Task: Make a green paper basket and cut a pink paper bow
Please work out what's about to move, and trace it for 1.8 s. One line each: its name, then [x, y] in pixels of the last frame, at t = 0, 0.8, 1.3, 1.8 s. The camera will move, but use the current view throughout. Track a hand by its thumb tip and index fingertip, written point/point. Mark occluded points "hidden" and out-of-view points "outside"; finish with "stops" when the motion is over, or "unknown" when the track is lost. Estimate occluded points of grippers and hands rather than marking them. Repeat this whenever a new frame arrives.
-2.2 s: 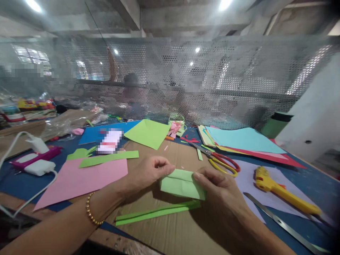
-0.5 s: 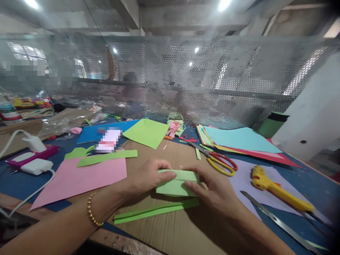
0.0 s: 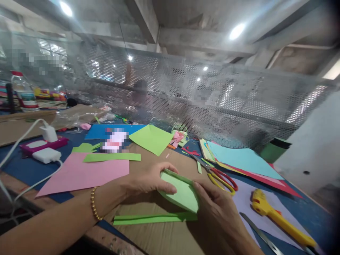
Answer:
light green folded paper basket: [180, 191] [188, 186] [184, 188] [176, 175]
left hand: [179, 191]/[179, 174] [176, 190]/[179, 163] [172, 192]/[175, 183] [166, 174]/[167, 167]
right hand: [193, 183]/[186, 187] [204, 174]/[198, 178] [200, 178]/[195, 179] [194, 198]/[191, 204]

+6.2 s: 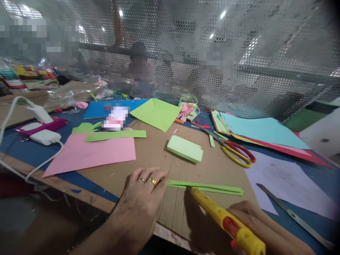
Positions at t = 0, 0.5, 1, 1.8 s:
narrow folded green paper strip: [206, 188] [206, 188] [206, 188] [196, 188]
yellow hot glue gun: hidden hidden [256, 196] [214, 180]
left hand: [155, 196]/[172, 181] [156, 195]/[173, 182] [159, 201]/[171, 189] [207, 232]/[190, 202]

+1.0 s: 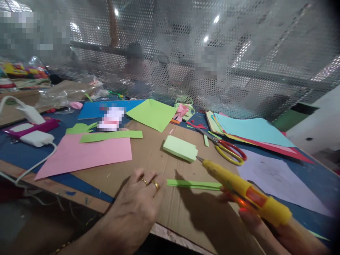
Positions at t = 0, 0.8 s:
narrow folded green paper strip: [201, 185] [190, 186]
yellow hot glue gun: [245, 191] [208, 178]
left hand: [155, 199]/[167, 188] [201, 228]/[185, 199]
right hand: [237, 207]/[224, 192] [206, 191]/[200, 184]

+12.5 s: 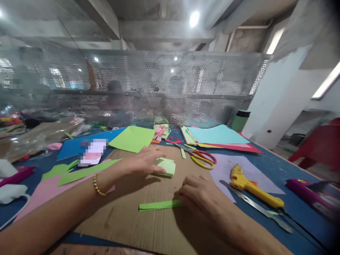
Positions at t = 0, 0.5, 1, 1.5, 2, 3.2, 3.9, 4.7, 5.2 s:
light green folded paper basket: [164, 167] [165, 168] [163, 171] [154, 171] [156, 175] [159, 180] [160, 183] stops
narrow folded green paper strip: [171, 204] [174, 208] [177, 196] [180, 167] [182, 174] [174, 179] [172, 183] stops
left hand: [165, 171]/[167, 158] [168, 179]/[172, 164] [165, 179]/[169, 166] [154, 178]/[162, 165] [155, 182]/[165, 166] [159, 186]/[170, 173] [159, 190]/[172, 177] [161, 196]/[171, 176] [162, 197]/[172, 178]
right hand: [182, 198]/[182, 207] [189, 213]/[184, 207] [189, 202]/[182, 204] [182, 170]/[187, 185] [184, 172]/[189, 186] [178, 180]/[179, 190] [177, 183]/[179, 194] [175, 181]/[177, 192] [174, 184]/[179, 194]

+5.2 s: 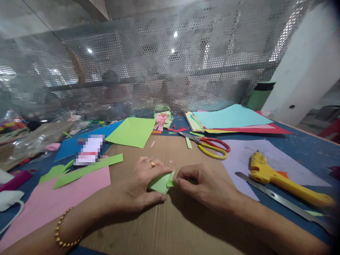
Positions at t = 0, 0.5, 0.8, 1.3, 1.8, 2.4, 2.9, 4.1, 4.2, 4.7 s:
narrow folded green paper strip: [172, 184] [172, 182] [172, 181] [174, 178] [173, 178] [174, 178] [174, 178] [242, 205] [240, 204] [238, 203]
left hand: [164, 197]/[175, 174] [161, 197]/[176, 178] [162, 197]/[177, 176] [164, 198]/[176, 166] [168, 199]/[170, 176] [168, 200]/[170, 181] [169, 200]/[170, 181] [164, 177]/[172, 172] [163, 177]/[172, 170] [164, 176]/[176, 166]
right hand: [177, 182]/[184, 193] [178, 180]/[185, 191] [177, 178]/[185, 189] [179, 175]/[185, 187] [179, 175]/[186, 186] [178, 175]/[185, 190] [177, 174]/[185, 191] [174, 176]/[178, 192] [173, 178]/[177, 194] [171, 180]/[178, 195]

